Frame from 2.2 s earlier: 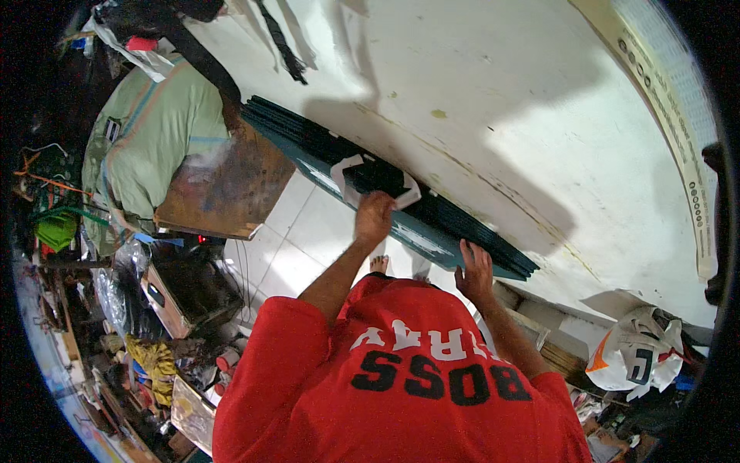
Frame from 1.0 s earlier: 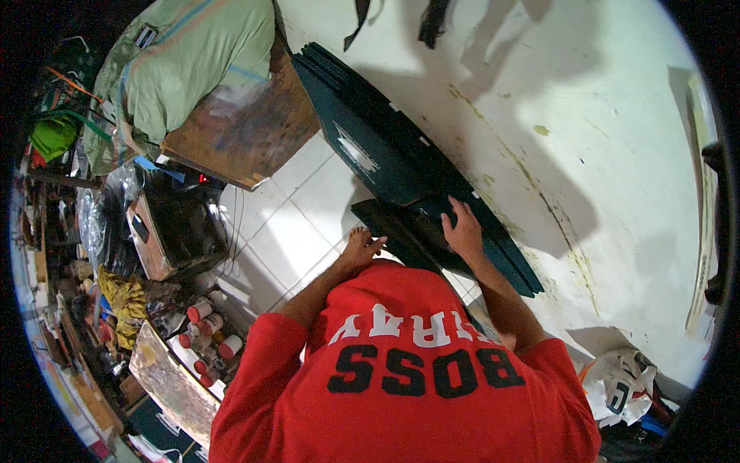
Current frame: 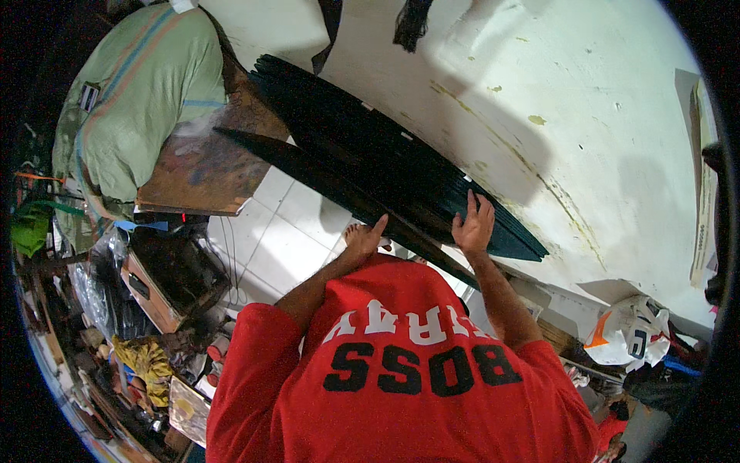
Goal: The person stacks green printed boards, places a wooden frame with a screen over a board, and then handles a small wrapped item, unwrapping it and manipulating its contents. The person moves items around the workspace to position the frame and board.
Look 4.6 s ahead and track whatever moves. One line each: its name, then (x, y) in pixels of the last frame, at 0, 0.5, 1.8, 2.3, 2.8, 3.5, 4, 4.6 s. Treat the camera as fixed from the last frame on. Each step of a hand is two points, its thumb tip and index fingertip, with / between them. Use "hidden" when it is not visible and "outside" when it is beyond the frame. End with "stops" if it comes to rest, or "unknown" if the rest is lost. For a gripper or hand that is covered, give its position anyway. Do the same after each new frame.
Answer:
board with green printed shirt: (341, 194) (340, 214) (551, 400) (491, 384) (454, 412) outside outside hidden
left hand: (383, 225)/(379, 236) (380, 244)/(374, 238) (425, 172)/(425, 171) (429, 151)/(430, 143) (469, 188)/(488, 170) (474, 366)/(489, 370) (435, 447)/(419, 441) unknown
right hand: (461, 213)/(471, 191) (463, 230)/(471, 212) outside (515, 436)/(527, 431) (432, 459)/(435, 460) outside outside (278, 433)/(267, 430)

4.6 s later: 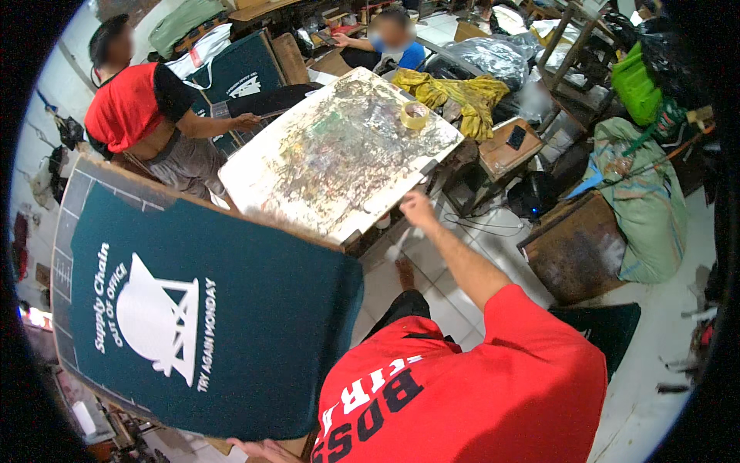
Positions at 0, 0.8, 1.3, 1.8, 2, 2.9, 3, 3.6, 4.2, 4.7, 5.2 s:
board with green printed shirt: hidden hidden hidden hidden hidden (220, 194) (223, 193) (239, 201) (228, 185) (262, 166) (293, 160)
roll of yellowish tape: (414, 116) (486, 115) (500, 160) (498, 163) (498, 164) (491, 159) stops
stained yellow cloth: (457, 98) (457, 98) (457, 98) (455, 123) (439, 107) stops
right hand: (402, 207)/(406, 195) (475, 140)/(481, 140) (488, 173)/(489, 179) (497, 123)/(501, 126) (500, 173)/(502, 181) (379, 260)/(362, 278) (384, 265)/(372, 281) (376, 292)/(364, 308) (285, 310)/(280, 321) (278, 307)/(293, 315) (295, 305)/(308, 312)

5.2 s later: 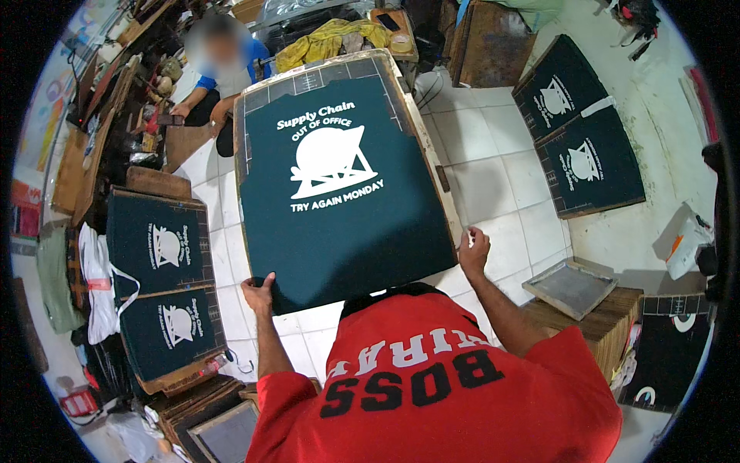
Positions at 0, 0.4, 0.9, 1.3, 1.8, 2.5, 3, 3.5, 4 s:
board with green printed shirt: (341, 183) (306, 186) (320, 161) (315, 152) (315, 148) (343, 158) (353, 176) (337, 147) (346, 144)
left hand: (273, 274)/(252, 280) (278, 273)/(256, 278) (272, 274)/(248, 279) (275, 277)/(250, 282) (277, 277)/(254, 283) (276, 269)/(271, 276) (276, 268)/(272, 273) (276, 273)/(274, 280) (272, 280)/(270, 286)
right hand: (464, 234)/(470, 228) (415, 230)/(425, 220) (392, 195)/(403, 166) (397, 196)/(404, 172) (400, 193)/(404, 172) (414, 191)/(423, 172) (437, 192)/(442, 200) (443, 195)/(448, 202) (463, 194)/(462, 200)

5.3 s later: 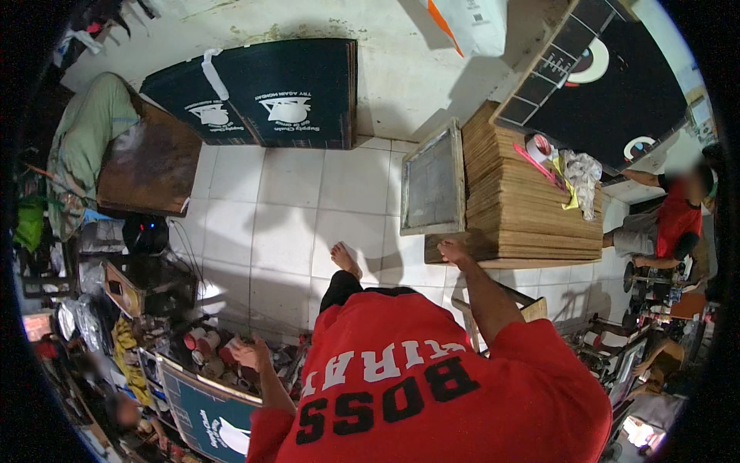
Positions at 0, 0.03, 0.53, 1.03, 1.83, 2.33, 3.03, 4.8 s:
wooden screen printing frame: (434, 182) (434, 182) (436, 186) (405, 178) (132, 312) outside hidden hidden
left hand: (251, 337)/(235, 341) (254, 328)/(239, 329) (300, 347)/(292, 346) (371, 387)/(365, 392) (300, 386)/(294, 369) outside unknown
right hand: (437, 244)/(440, 246) (437, 241)/(442, 241) (453, 205)/(468, 194) (408, 188)/(414, 184) (260, 337)/(221, 320) (63, 363)/(99, 420) outside unknown

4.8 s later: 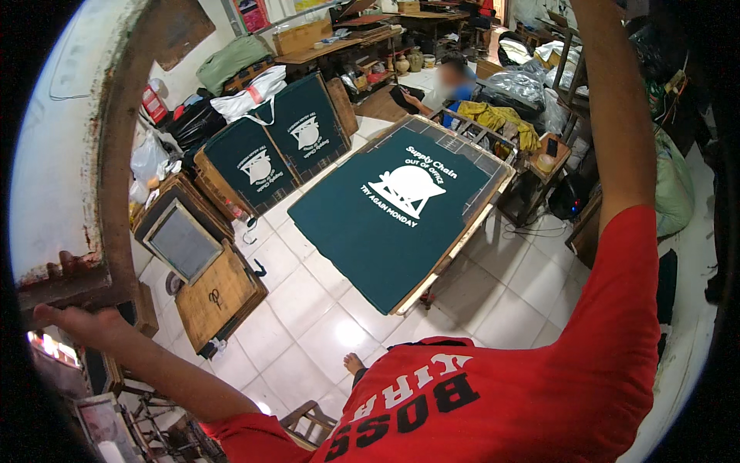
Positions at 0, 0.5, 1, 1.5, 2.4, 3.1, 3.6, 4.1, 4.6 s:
wooden screen printing frame: (64, 150) (149, 117) (317, 89) (423, 162) (421, 210) stops
left hand: (40, 307)/(46, 269) (82, 210)/(96, 190) (216, 94)/(233, 99) (352, 145)/(354, 146) (356, 193)/(357, 180) stops

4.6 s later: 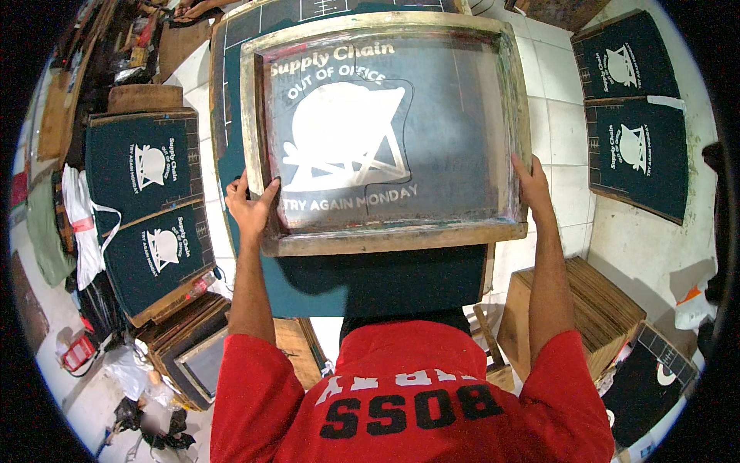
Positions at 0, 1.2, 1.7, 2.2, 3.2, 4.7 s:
wooden screen printing frame: (385, 133) (388, 167) (367, 158) (362, 152) (365, 150) (366, 147)
left hand: (277, 185)/(249, 168) (237, 112)/(227, 97) (256, 119)/(240, 101) (266, 123)/(248, 102) (266, 129)/(243, 97) (260, 122)/(239, 101)
right hand: (515, 158)/(522, 158) (529, 221)/(548, 223) (537, 220)/(555, 221) (541, 221)/(559, 224) (543, 230)/(553, 225) (539, 233)/(555, 235)

